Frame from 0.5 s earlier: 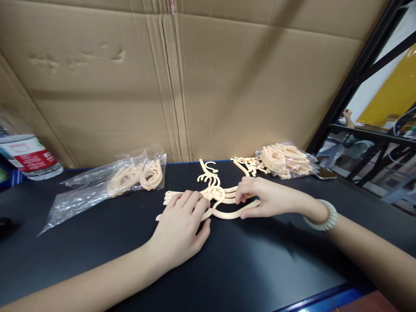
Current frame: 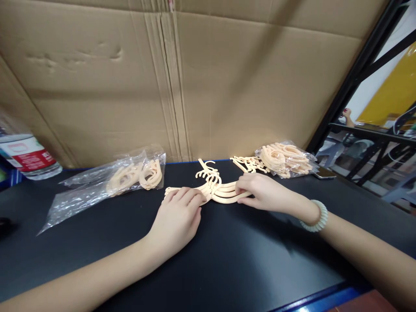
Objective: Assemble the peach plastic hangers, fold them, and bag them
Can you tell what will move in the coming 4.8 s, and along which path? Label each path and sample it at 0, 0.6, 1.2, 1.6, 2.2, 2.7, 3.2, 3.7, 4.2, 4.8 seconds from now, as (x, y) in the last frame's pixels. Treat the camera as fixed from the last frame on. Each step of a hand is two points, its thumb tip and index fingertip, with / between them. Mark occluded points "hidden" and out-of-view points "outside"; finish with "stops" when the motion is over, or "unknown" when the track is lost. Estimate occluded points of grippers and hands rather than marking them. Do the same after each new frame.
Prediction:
peach plastic hanger arm: (203, 166) (203, 166) (203, 166) (203, 166) (203, 166) (198, 165) (211, 164) (191, 175) (181, 185) (184, 186)
peach plastic hanger hook: (209, 163) (209, 163) (209, 163) (209, 163) (209, 163) (205, 162) (214, 159) (200, 169) (199, 186) (226, 179)
left hand: (196, 206)/(205, 205) (196, 206)/(207, 195) (199, 206)/(204, 190) (197, 205)/(205, 194) (198, 212)/(208, 199) (198, 212)/(207, 200) (199, 212)/(208, 202) (210, 208)/(212, 195) (199, 197)/(203, 205) (210, 205)/(204, 201)
right hand: (241, 197)/(241, 198) (237, 195)/(238, 197) (230, 203)/(225, 187) (232, 197)/(226, 190) (225, 172)/(217, 168) (212, 170)/(212, 171) (224, 170)/(224, 169) (216, 193)/(219, 187) (218, 202)/(216, 193) (221, 208)/(223, 203)

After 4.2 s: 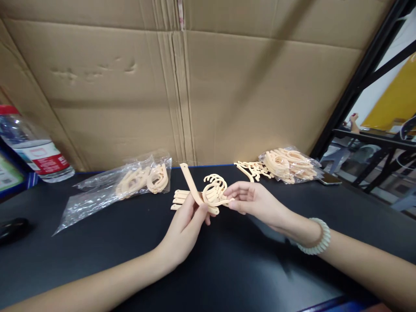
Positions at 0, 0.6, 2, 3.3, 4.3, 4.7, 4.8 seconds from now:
peach plastic hanger arm: (194, 189) (195, 190) (198, 190) (193, 201) (203, 210) (202, 206) (201, 202)
peach plastic hanger hook: (211, 191) (237, 184) (243, 183) (234, 181) (227, 190) stops
left hand: (208, 201)/(211, 209) (218, 209)/(212, 205) (217, 207)/(219, 206) (222, 212)/(219, 210) (224, 218)/(221, 217) stops
right hand: (226, 206)/(224, 197) (229, 212)/(231, 207) (232, 202)/(226, 183) (225, 201)/(231, 198) (220, 213)/(224, 213) stops

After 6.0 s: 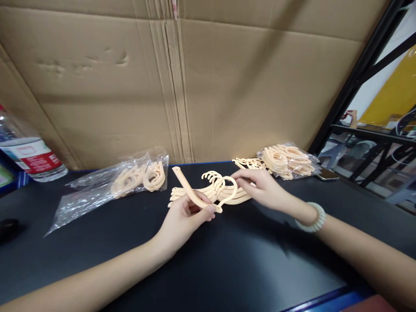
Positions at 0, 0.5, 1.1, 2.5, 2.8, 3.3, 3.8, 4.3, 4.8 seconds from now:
peach plastic hanger arm: (190, 191) (185, 193) (178, 205) (181, 206) (182, 206) (186, 200) (184, 196) (176, 188) (199, 219)
peach plastic hanger hook: (228, 184) (231, 187) (214, 195) (213, 199) (213, 201) (214, 199) (207, 184) (193, 172) (211, 191)
peach plastic hanger arm: (242, 166) (242, 167) (243, 160) (227, 181) (226, 183) (231, 186) (240, 189) (246, 182) (242, 214)
left hand: (218, 206)/(210, 205) (217, 207)/(208, 205) (215, 208)/(215, 206) (222, 216)/(219, 219) (223, 218)/(222, 220) (221, 215)/(216, 218) (216, 206)/(211, 207) (199, 188)/(190, 190) (195, 198)/(197, 196)
right hand: (240, 180)/(230, 183) (251, 175)/(247, 179) (250, 159)/(249, 156) (221, 209)/(219, 202) (221, 212)/(219, 204) (219, 216)/(220, 208) (216, 211)/(221, 204) (240, 188)/(246, 182) (239, 187)/(244, 187)

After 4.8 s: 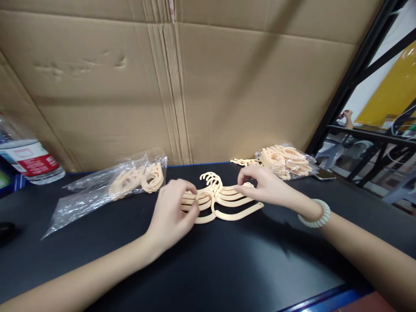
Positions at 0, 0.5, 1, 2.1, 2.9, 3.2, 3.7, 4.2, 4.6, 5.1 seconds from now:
peach plastic hanger: (214, 200) (215, 200) (212, 181) stops
stack of peach plastic hangers: (213, 192) (214, 193) (212, 176) stops
peach plastic hanger arm: (197, 220) (193, 200) (190, 185) (191, 186) (190, 188) stops
peach plastic hanger hook: (209, 192) (212, 184) (210, 167) stops
peach plastic hanger arm: (239, 215) (233, 207) (228, 186) stops
left hand: (193, 200)/(195, 197) (208, 225)/(212, 226) (208, 220)/(212, 201) (207, 223)/(214, 203) (208, 220)/(214, 205) (208, 219)/(213, 204) (208, 218)/(212, 202) (207, 217)/(210, 202) (205, 213)/(206, 198) (202, 210)/(203, 194)
right hand: (236, 188)/(241, 188) (233, 209)/(240, 206) (233, 193)/(225, 187) (227, 201)/(221, 198) (227, 201)/(220, 198) (227, 202)/(221, 198) (227, 201)/(222, 199) (227, 202)/(221, 199) (227, 201)/(221, 199) (246, 173)/(239, 171)

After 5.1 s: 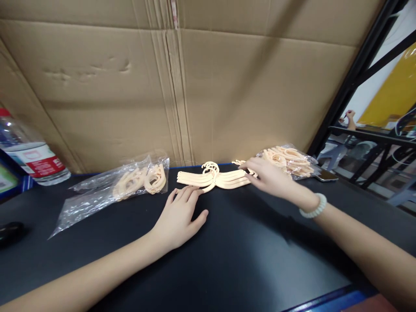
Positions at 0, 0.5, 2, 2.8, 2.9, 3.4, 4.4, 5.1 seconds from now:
peach plastic hanger hook: (213, 169) (213, 169) (211, 166) (202, 164) (201, 164) (199, 165) (203, 170) (197, 155)
peach plastic hanger arm: (233, 185) (233, 185) (231, 197) (230, 188) (229, 188) (229, 187) (229, 190) (227, 185)
small notched peach hanger extension: hidden (265, 167) (239, 162) (259, 165) (259, 165) (261, 165) (255, 170) (259, 162)
left hand: (205, 210)/(205, 195) (205, 209)/(204, 193) (198, 198)/(203, 198) (196, 195)/(201, 196) (196, 194)/(200, 195) stops
right hand: (247, 174)/(240, 172) (270, 171)/(261, 170) (250, 174)/(256, 173) (250, 182)/(255, 178) (251, 181)/(256, 177) (249, 178)/(252, 178) (249, 186)/(251, 185) (243, 180)/(249, 176)

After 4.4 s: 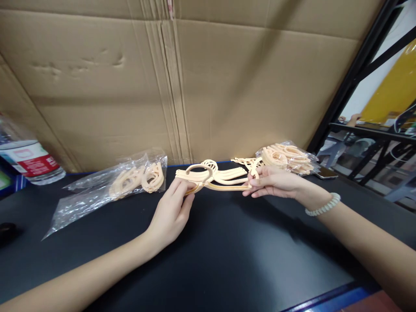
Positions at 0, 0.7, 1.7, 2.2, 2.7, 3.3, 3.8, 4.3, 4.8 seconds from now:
peach plastic hanger arm: (192, 191) (188, 192) (174, 206) (176, 214) hidden hidden hidden (180, 220) (180, 220)
peach plastic hanger hook: (201, 168) (194, 152) (206, 192) (205, 195) (204, 188) stops
peach plastic hanger arm: (228, 188) (226, 183) (227, 226) (232, 223) (231, 208) stops
small notched peach hanger extension: (255, 168) (259, 159) (259, 214) (281, 219) (276, 210) (270, 201) stops
left hand: (192, 192)/(198, 192) (191, 192)/(196, 190) (194, 200)/(196, 192) (201, 209)/(204, 207) (196, 207)/(200, 200) (196, 208)/(200, 202) (196, 207)/(200, 200) (183, 184)/(189, 179) (186, 188)/(190, 180)
right hand: (248, 185)/(251, 183) (242, 178)/(249, 173) (256, 162)/(256, 165) (259, 230)/(262, 221) (253, 210)/(259, 206) (256, 171)/(259, 176) (263, 174)/(252, 175) (259, 175)/(250, 179) (259, 173)/(251, 179)

